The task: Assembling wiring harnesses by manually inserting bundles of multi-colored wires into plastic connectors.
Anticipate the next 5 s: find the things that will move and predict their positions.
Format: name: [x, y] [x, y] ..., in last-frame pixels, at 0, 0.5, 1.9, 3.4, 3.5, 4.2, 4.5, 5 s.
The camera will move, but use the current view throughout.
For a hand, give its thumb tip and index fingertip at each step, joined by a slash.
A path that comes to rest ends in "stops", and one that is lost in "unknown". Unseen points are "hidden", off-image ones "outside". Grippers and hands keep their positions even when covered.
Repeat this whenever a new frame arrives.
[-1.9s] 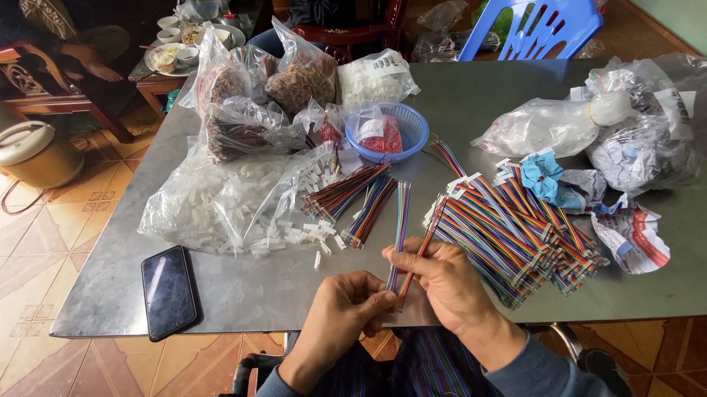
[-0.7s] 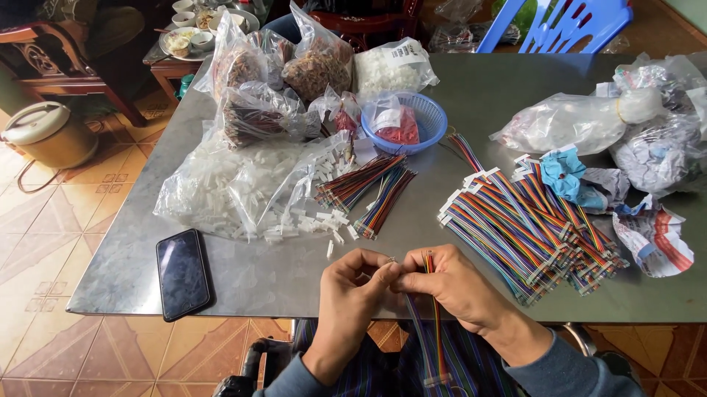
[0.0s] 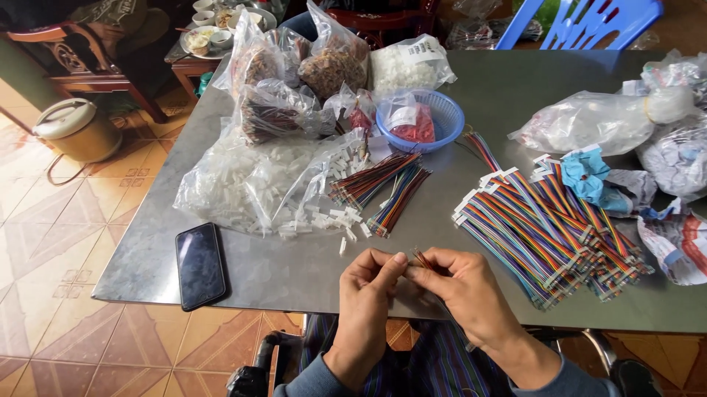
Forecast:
multi-colored wire bundle: [440, 298] [454, 281] [439, 252] [432, 251] [429, 249] [445, 266] [438, 258] [456, 287]
white plastic connector: hidden hidden [399, 244] [403, 248] [392, 244] [406, 267] stops
left hand: [404, 255]/[399, 276] [345, 246]/[336, 246] [394, 243]/[400, 233] [399, 256]/[404, 237] [389, 253]/[396, 236] [446, 295]/[439, 317] [437, 289]/[425, 308] [456, 318]/[439, 340]
right hand: [406, 269]/[412, 284] [418, 257]/[422, 262] [410, 260]/[416, 266] [410, 261]/[419, 269] [413, 259]/[419, 264] [441, 228]/[438, 229] [422, 275]/[414, 268] [440, 245]/[442, 252]

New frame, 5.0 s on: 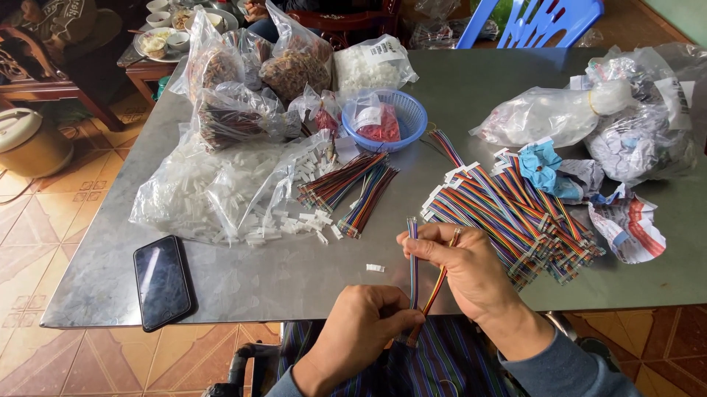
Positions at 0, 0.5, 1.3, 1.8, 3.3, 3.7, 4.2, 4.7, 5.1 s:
multi-colored wire bundle: [424, 285] [416, 311] [427, 280] [424, 273] [400, 246] [397, 250] [401, 252] [400, 250] [394, 251]
white plastic connector: [376, 268] hidden hidden [367, 241] [371, 245] stops
left hand: [426, 314]/[410, 338] [384, 266]/[381, 271] [377, 268]/[373, 245] [363, 243]/[368, 237] [368, 254]/[371, 237] stops
right hand: [407, 244]/[409, 251] [381, 282]/[391, 295] [392, 258]/[395, 267] [390, 250]/[396, 262] [387, 254]/[399, 268] [380, 258]/[386, 267] [379, 261]/[385, 266] [380, 255]/[377, 256] [379, 259]/[379, 265]

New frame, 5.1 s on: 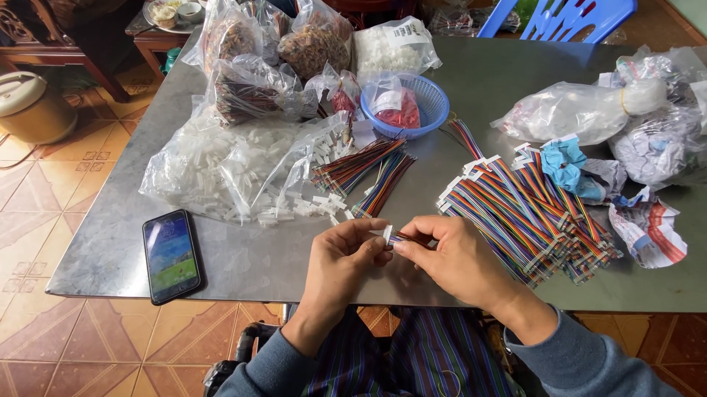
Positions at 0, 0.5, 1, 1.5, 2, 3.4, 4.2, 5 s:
multi-colored wire bundle: [411, 240] [416, 243] [414, 244] [411, 217] [416, 220] [419, 294] [437, 280] [426, 282]
white plastic connector: [388, 233] [388, 230] [391, 229] [399, 153] [417, 153] [385, 244] [383, 241] [379, 234]
left hand: [382, 242]/[387, 225] [387, 235]/[391, 249] [388, 231]/[389, 248] [413, 268]/[412, 278] [411, 268]/[402, 281] [388, 239]/[379, 253] [382, 239]/[385, 232] [373, 232]/[380, 226]
right hand: [396, 247]/[396, 253] [390, 244]/[389, 256] [388, 244]/[390, 257] [414, 222]/[400, 224] [406, 258]/[410, 259] [390, 252]/[399, 263] [407, 235]/[407, 247] [393, 233]/[394, 244]

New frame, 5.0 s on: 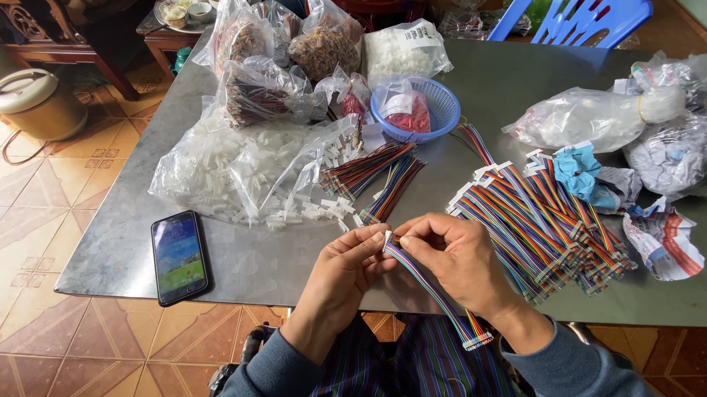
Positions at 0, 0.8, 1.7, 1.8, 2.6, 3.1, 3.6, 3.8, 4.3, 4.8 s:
multi-colored wire bundle: [435, 289] [434, 281] [425, 266] [425, 267] [433, 268] [437, 286] [431, 292] [495, 243] hidden hidden
white plastic connector: [388, 239] [393, 239] [392, 239] [392, 240] [393, 239] [388, 242] [379, 234] [451, 193] hidden hidden
left hand: [382, 236]/[388, 230] [391, 246]/[393, 232] [392, 247]/[395, 233] [391, 247]/[393, 233] [389, 244]/[392, 233] [392, 236]/[390, 260] [384, 231]/[377, 260] [390, 228]/[378, 220] [362, 202]/[369, 207] [383, 170]/[381, 165]
right hand: [403, 238]/[403, 249] [408, 243]/[409, 253] [405, 242]/[409, 257] [406, 242]/[408, 257] [406, 257]/[404, 260] [402, 261]/[411, 272] [414, 291]/[424, 308] [483, 233]/[483, 248] [466, 267]/[459, 262] [440, 283]/[440, 280]

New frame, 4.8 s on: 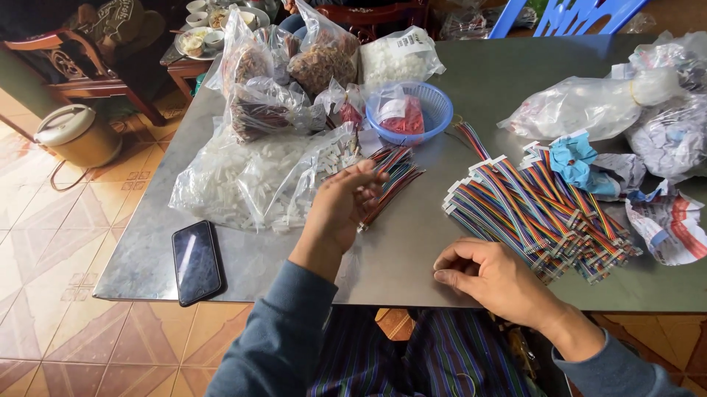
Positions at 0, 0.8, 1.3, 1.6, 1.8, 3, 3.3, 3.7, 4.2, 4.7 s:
multi-colored wire bundle: [378, 179] [403, 214] [403, 228] [407, 223] [409, 225] [417, 228] [418, 228] [417, 240] [438, 253] [424, 298]
left hand: [374, 174]/[372, 169] [401, 261]/[383, 230] [397, 257]/[376, 226] [397, 259]/[377, 226] [397, 259]/[378, 225] [402, 268]/[379, 219] [401, 270]/[378, 216] [409, 285]/[387, 232] [423, 300]/[407, 243] [398, 255]/[397, 259]
right hand: [435, 278]/[435, 275] [400, 226]/[387, 244] [407, 252]/[399, 252] [397, 256]/[397, 260] [406, 255]/[399, 253] [397, 265]/[399, 264] [394, 265]/[398, 264] [396, 262]/[404, 272] [432, 214]/[441, 213] [394, 268]/[401, 274]

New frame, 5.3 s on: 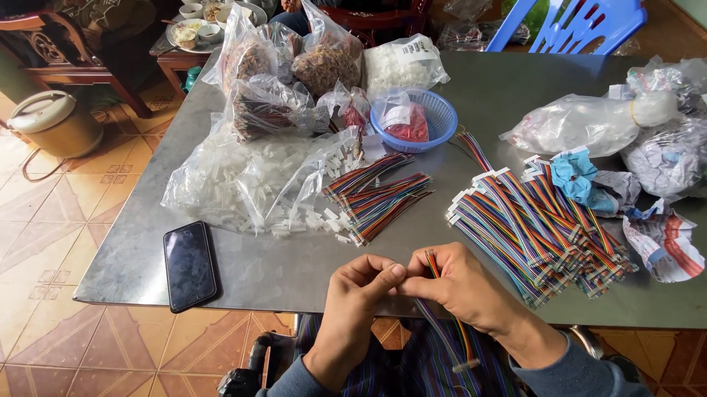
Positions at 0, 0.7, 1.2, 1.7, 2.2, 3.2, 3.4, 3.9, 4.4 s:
multi-colored wire bundle: [444, 314] [421, 299] [442, 279] [428, 254] [415, 246] [447, 280] [448, 284] [421, 253] [417, 255]
white plastic connector: hidden hidden hidden [373, 237] [383, 241] [393, 247] stops
left hand: [404, 268]/[400, 276] [385, 256]/[379, 277] [346, 241]/[346, 237] [376, 242]/[373, 233] [378, 242]/[389, 228] [388, 259]/[393, 236] stops
right hand: [392, 285]/[423, 293] [388, 266]/[402, 286] [404, 254]/[407, 260] [404, 254]/[411, 265] [395, 252]/[405, 266] [405, 260]/[410, 266] [403, 258]/[411, 266] [396, 265]/[409, 269] [398, 264]/[401, 265]

